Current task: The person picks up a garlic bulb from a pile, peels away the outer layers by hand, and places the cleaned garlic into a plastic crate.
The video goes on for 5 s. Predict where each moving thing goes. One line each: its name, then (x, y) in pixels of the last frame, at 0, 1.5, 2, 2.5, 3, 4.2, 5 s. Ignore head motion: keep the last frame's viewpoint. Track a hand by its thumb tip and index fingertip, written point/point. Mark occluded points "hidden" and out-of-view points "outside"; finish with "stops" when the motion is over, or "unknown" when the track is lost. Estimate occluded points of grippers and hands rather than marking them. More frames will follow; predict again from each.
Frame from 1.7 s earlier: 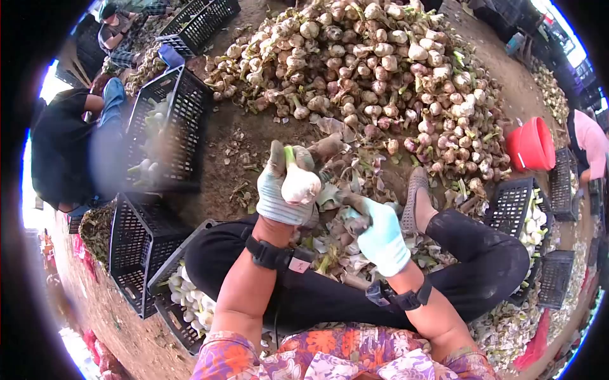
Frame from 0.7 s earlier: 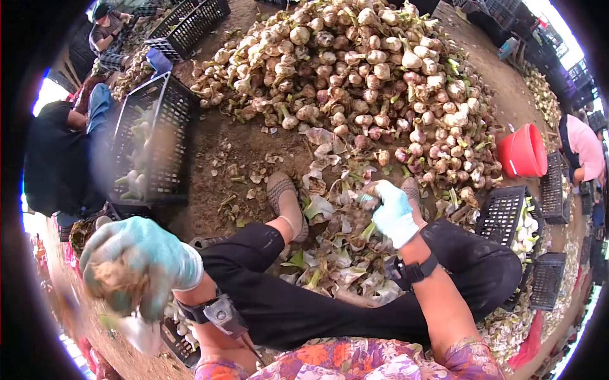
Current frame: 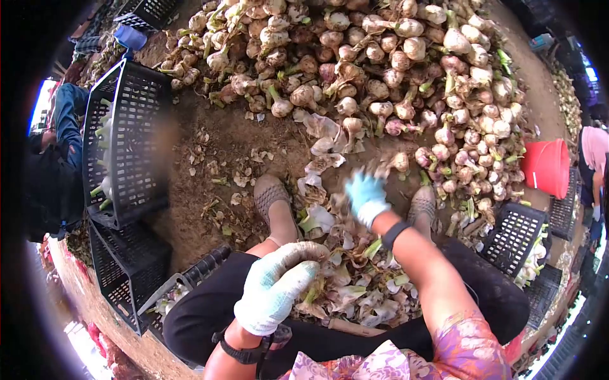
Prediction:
pink garlic bulb with green stem: hidden (351, 322) (353, 325) (355, 310) (360, 313) (346, 313) (353, 329)
left hand: (311, 267)/(320, 256) (343, 334)/(369, 298) (348, 331)/(373, 287) (356, 323)/(366, 301) (364, 329)/(374, 298) (333, 334)/(337, 276) (331, 345)/(358, 290)
right hand: (353, 191)/(350, 183) (378, 317)/(376, 301) (382, 317)/(378, 307) (386, 303)/(384, 293) (389, 305)/(385, 300) (431, 296)/(437, 284) (413, 304)/(408, 288)

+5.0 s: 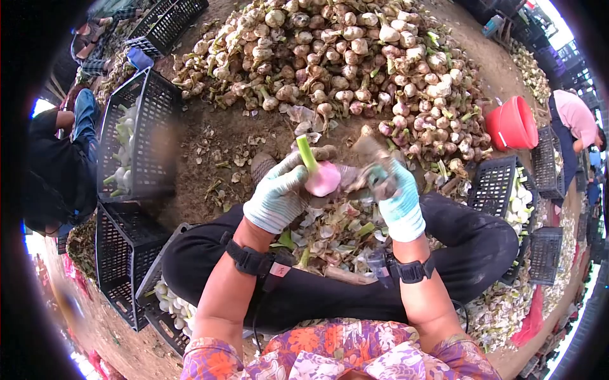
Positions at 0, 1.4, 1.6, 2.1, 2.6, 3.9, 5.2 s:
pink garlic bulb with green stem: (323, 178) (269, 167) (147, 231) hidden hidden hidden hidden
white garlic bulb with pale stem: (367, 131) (367, 131) (367, 131) (367, 131) (345, 145) (324, 168) (322, 191)
left hand: (303, 171)/(322, 152) (246, 137)/(265, 144) (140, 184)/(138, 195) (249, 136)/(282, 144) (310, 174)/(300, 156) (326, 173)/(311, 143) (330, 204)/(326, 161)
right hand: (372, 170)/(363, 157) (328, 217)/(320, 206) (348, 194)/(337, 177) (375, 147)/(374, 141) (350, 136)/(344, 138) (351, 170)/(346, 162) (354, 193)/(341, 178)

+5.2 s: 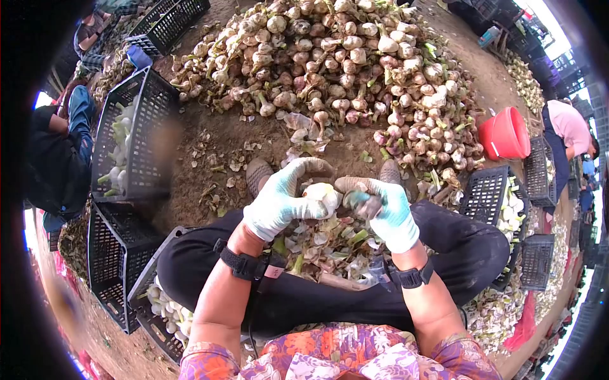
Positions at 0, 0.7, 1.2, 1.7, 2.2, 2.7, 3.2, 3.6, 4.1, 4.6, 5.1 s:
white garlic bulb with pale stem: (321, 199) (302, 182) (277, 174) (290, 181) (296, 188) (296, 190) (288, 197) (288, 202) (294, 204) hidden hidden
left hand: (331, 212)/(326, 169) (314, 180)/(313, 173) (250, 147)/(277, 147) (286, 158)/(295, 157) (295, 166)/(303, 163) (293, 167)/(303, 169) (278, 165)/(294, 174) (285, 173)/(297, 173) (289, 176)/(308, 178) (65, 267)/(56, 283) (270, 155)/(281, 150)
right hand: (352, 202)/(340, 187) (323, 200)/(328, 184) (339, 183)/(329, 165) (325, 183)/(313, 163) (322, 191)/(311, 171) (314, 200)/(317, 186) (310, 201)/(304, 188) (310, 209)/(308, 195) (323, 209)/(311, 184) (337, 207)/(316, 188) (320, 122)/(329, 114)

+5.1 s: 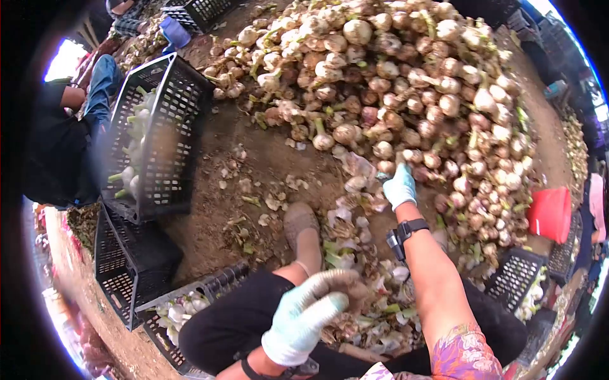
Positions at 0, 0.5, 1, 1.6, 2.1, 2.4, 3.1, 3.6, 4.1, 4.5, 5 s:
white garlic bulb with green stem: hidden (361, 266) (386, 325) (382, 328) (386, 321) (382, 330) (369, 373) (369, 333) (365, 320) (363, 338) (295, 362)
white garlic bulb with long stem: (385, 168) (340, 208) (340, 263) (340, 263) (340, 263) (340, 263) (340, 263) hidden hidden hidden hidden
left hand: (340, 298)/(351, 277) (358, 301)/(360, 279) (385, 342)/(396, 306) (383, 353)/(398, 310) (374, 314)/(401, 316) (372, 349)/(391, 310) (365, 372)/(386, 351) (375, 325)/(389, 299) (379, 324)/(385, 305) (353, 323)/(365, 311) (244, 333)/(287, 346)
right hand: (385, 176)/(397, 168) (359, 266)/(360, 257) (399, 323)/(402, 315) (406, 328)/(404, 314) (419, 322)/(413, 314) (422, 335)/(414, 322) (396, 298)/(391, 291) (404, 334)/(392, 326) (382, 319)/(379, 307) (386, 339)/(383, 315) (380, 295)/(368, 284)

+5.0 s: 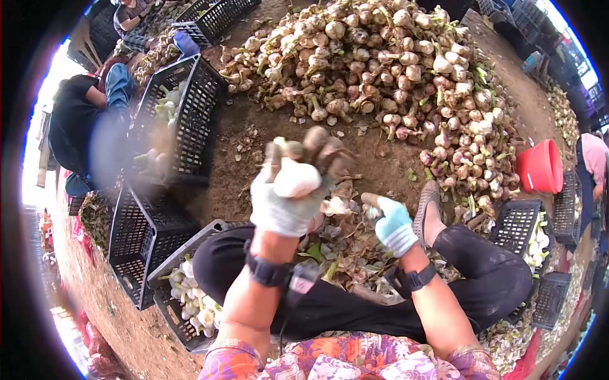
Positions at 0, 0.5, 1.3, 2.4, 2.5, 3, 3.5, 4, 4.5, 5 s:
white garlic bulb with long stem: hidden hidden (374, 199) (380, 217) (378, 215) (376, 197) (367, 205) (328, 169) hidden hidden
large pink-streaked garlic bulb: (338, 106) (338, 106) (338, 106) (338, 106) (338, 106) (338, 106) (338, 106) (338, 106) (333, 103) (349, 163)
left hand: (265, 142)/(291, 147) (306, 145)/(317, 140) (379, 206)/(376, 177) (383, 234)/(394, 200) (385, 229)/(392, 198) (379, 197)/(376, 174) (369, 192)/(373, 187) (295, 148)/(331, 137) (323, 152)/(331, 156) (357, 180)/(336, 142)
right hand: (376, 213)/(363, 201) (361, 177)/(356, 177) (412, 189)/(401, 178) (414, 218)/(407, 205) (410, 215)/(407, 210) (406, 209)/(401, 201) (401, 217)/(395, 208) (384, 202)/(375, 174) (344, 113)/(336, 99) (357, 169)/(357, 164)

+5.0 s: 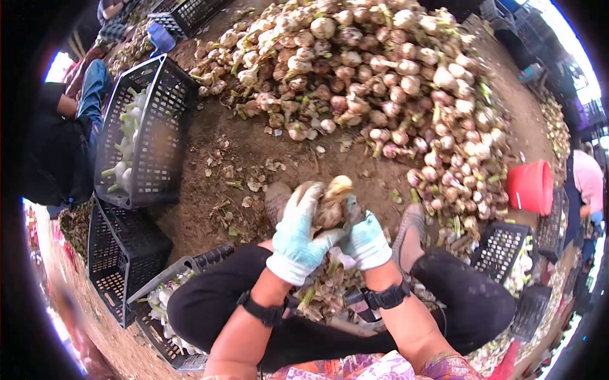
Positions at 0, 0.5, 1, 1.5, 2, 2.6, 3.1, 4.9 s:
large pink-streaked garlic bulb: (329, 209) (364, 301) (376, 316) (379, 285) (381, 309) (362, 295) (363, 304) hidden
left hand: (337, 233)/(314, 188) (365, 305)/(371, 260) (365, 299)/(383, 256) (350, 247)/(366, 238) (364, 294)/(376, 262) (347, 240)/(358, 245) (344, 245)/(372, 247) (341, 104)/(332, 105)
right hand: (338, 212)/(338, 203) (376, 281)/(374, 265) (398, 288)/(391, 277) (398, 294)/(394, 280) (407, 275)/(411, 252) (380, 291)/(376, 269) (381, 298)/(378, 276) (496, 225)/(495, 220)

